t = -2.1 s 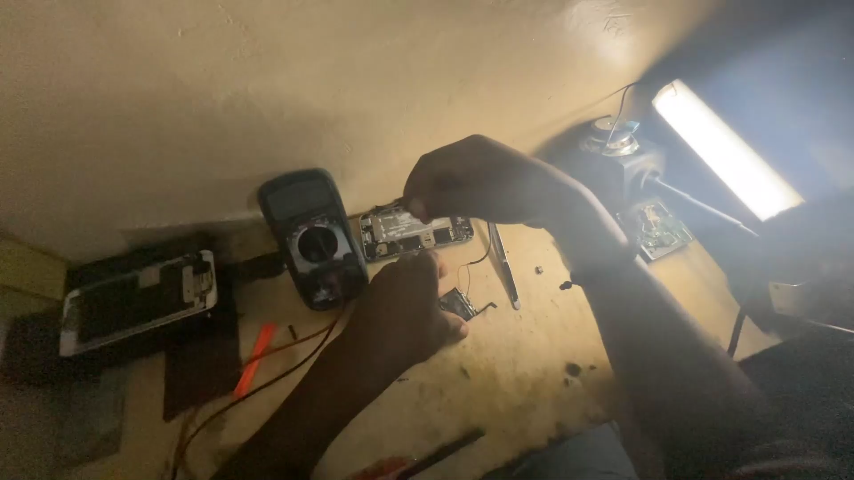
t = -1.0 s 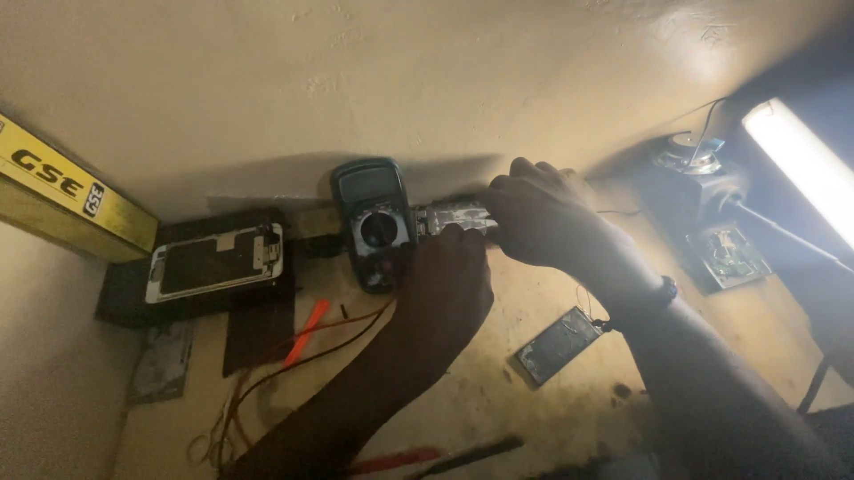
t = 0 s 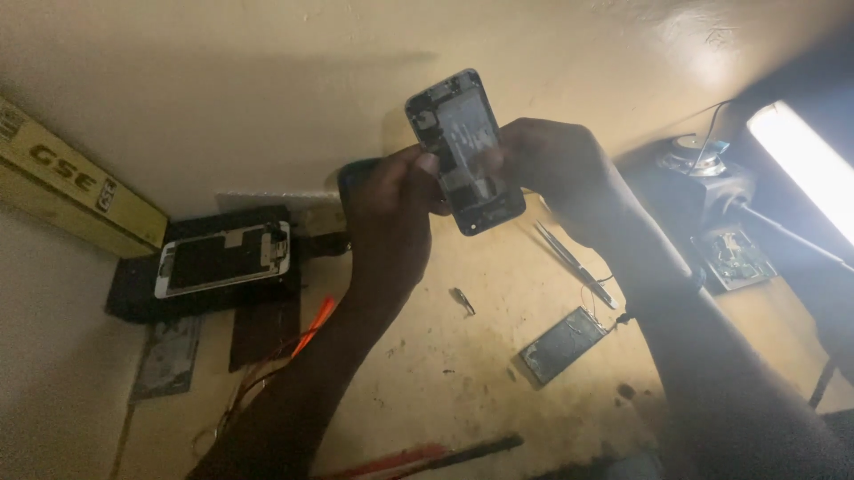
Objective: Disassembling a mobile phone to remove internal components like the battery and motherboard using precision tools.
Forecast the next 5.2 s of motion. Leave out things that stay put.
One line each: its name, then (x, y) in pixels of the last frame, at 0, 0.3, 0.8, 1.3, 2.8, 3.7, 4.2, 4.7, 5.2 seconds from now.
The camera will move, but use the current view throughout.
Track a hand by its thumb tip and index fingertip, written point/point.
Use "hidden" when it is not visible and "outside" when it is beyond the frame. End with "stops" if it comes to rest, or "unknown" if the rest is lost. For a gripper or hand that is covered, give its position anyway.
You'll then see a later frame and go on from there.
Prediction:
opened phone chassis: (466, 152) (469, 172) (466, 179) (466, 181) (489, 191) (478, 188) (441, 158) (450, 167) (462, 169)
left hand: (429, 151)/(460, 176) (438, 157)/(459, 182) (433, 170)/(453, 176) (436, 171)/(456, 192) (469, 194)/(473, 206) (463, 185)/(464, 181) (412, 162)/(418, 161) (423, 163)/(443, 173) (433, 165)/(458, 152)
right hand: (455, 204)/(472, 196) (453, 189)/(472, 189) (475, 152)/(486, 173) (500, 127)/(500, 169) (482, 153)/(484, 166) (489, 150)/(490, 150) (488, 211)/(476, 204) (499, 200)/(491, 201) (491, 192)/(483, 194)

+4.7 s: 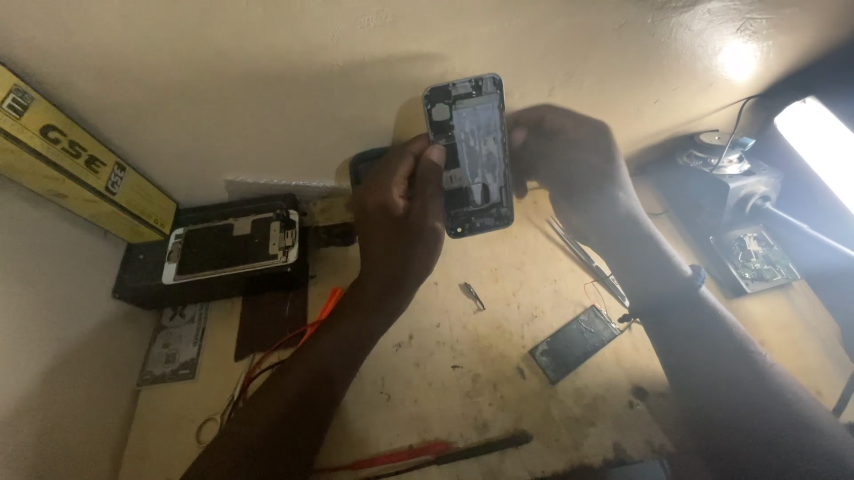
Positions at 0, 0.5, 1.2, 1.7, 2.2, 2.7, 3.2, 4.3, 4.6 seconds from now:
opened phone chassis: (468, 156) (481, 157) (479, 160) (474, 168) (478, 166) (479, 164) (477, 166) (488, 156) (490, 154)
left hand: (439, 151)/(459, 163) (451, 153)/(476, 141) (442, 151)/(465, 158) (452, 144)/(464, 170) (454, 139)/(472, 167) (441, 149)/(462, 182) (454, 142)/(466, 176) (443, 144)/(469, 186) (456, 153)/(472, 186)
right hand: (513, 194)/(505, 194) (505, 185)/(497, 187) (502, 164)/(493, 168) (510, 145)/(497, 150) (512, 133)/(501, 135) (519, 133)/(506, 140) (516, 134)/(505, 137) (520, 127)/(510, 133) (523, 122)/(512, 130)

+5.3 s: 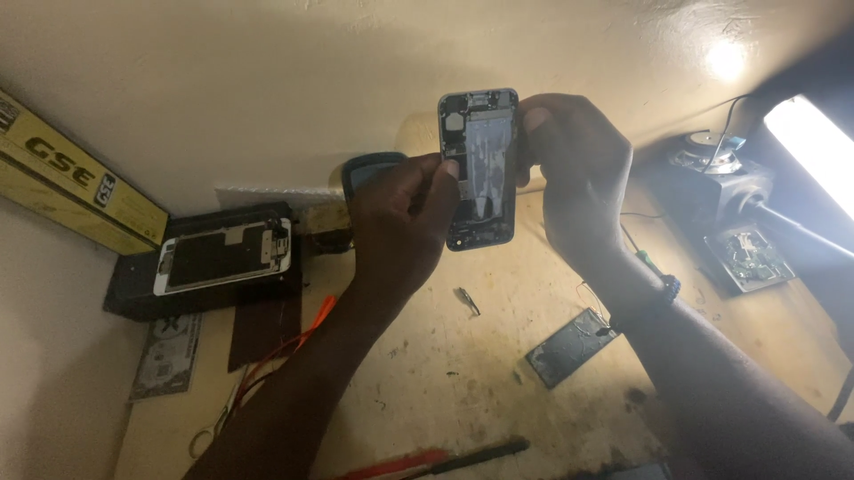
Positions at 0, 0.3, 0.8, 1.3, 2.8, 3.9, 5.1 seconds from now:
left hand: (446, 169)/(454, 208) (451, 172)/(445, 219) (460, 187)/(471, 192) (444, 166)/(461, 182) (434, 162)/(450, 197) (436, 176)/(452, 206) (434, 176)/(468, 177)
right hand: (533, 111)/(516, 120) (532, 111)/(517, 127) (523, 120)/(510, 121) (510, 118)/(499, 116) (512, 131)/(480, 130) (520, 132)/(496, 114) (520, 129)/(498, 115)

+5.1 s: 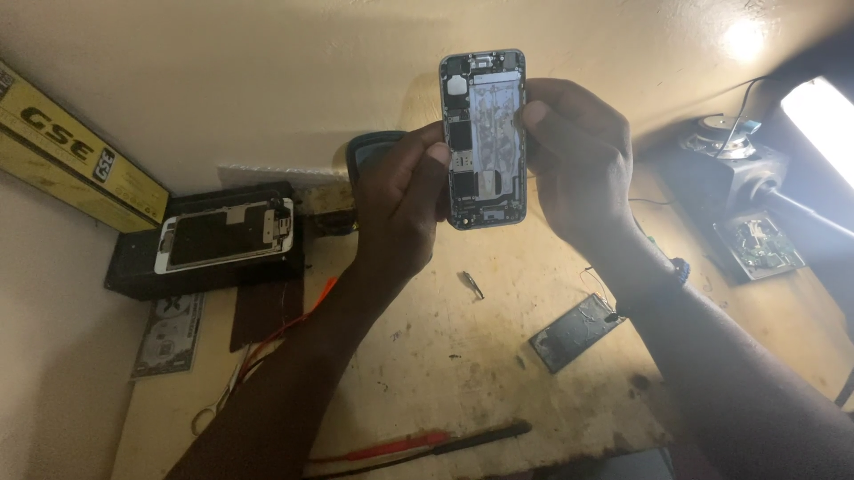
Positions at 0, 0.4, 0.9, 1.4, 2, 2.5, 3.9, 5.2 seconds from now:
opened phone chassis: (483, 139) (492, 152) (505, 139) (447, 185) (477, 135) (485, 134) stops
left hand: (441, 154)/(476, 156) (446, 155)/(487, 162) (475, 170)/(479, 145) (428, 126)/(399, 100) (440, 134)/(462, 108) (441, 152)/(463, 109) stops
right hand: (531, 106)/(507, 92) (536, 106)/(515, 88) (567, 91)/(551, 68) (495, 166)/(472, 161) (509, 131)/(493, 121) (522, 120)/(498, 118) (528, 126)/(510, 116) (525, 118)/(511, 112)

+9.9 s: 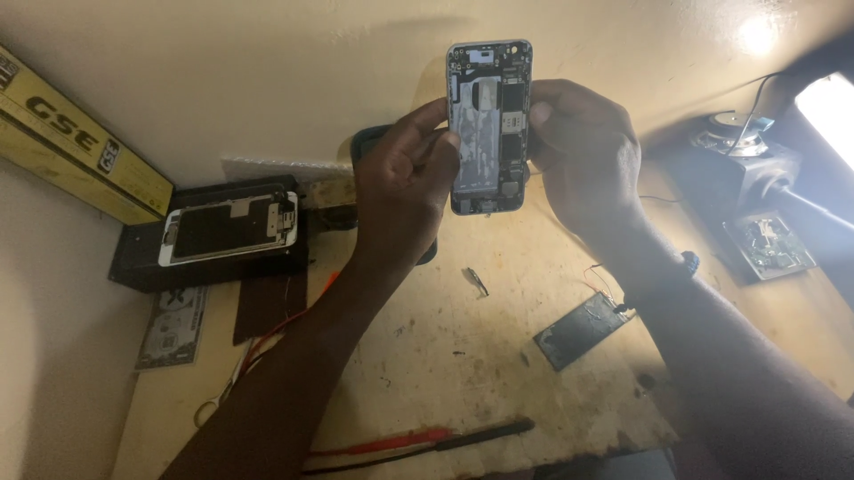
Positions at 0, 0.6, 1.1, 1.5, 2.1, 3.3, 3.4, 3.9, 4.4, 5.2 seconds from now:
opened phone chassis: (488, 127) (488, 127) (489, 129) (471, 157) (442, 146) (571, 190) (571, 191) (516, 145) (458, 127) (444, 136)
thin metal pin tool: hidden hidden hidden hidden hidden hidden hidden outside (522, 58) (513, 135)
left hand: (455, 140)/(469, 101) (455, 140)/(469, 101) (454, 140)/(467, 101) (479, 142)/(470, 124) (443, 131)/(438, 111) (602, 163)/(576, 164) (584, 166)/(578, 160) (533, 123)/(518, 113) (462, 106)/(457, 83) (448, 114)/(451, 80)
right hand: (535, 106)/(510, 97) (536, 108)/(511, 97) (538, 110)/(511, 99) (516, 127)/(499, 131) (624, 98)/(590, 90) (782, 85)/(736, 98) (769, 99)/(736, 124) (665, 46)/(649, 97) (543, 128)/(576, 122) (548, 105)/(535, 119)

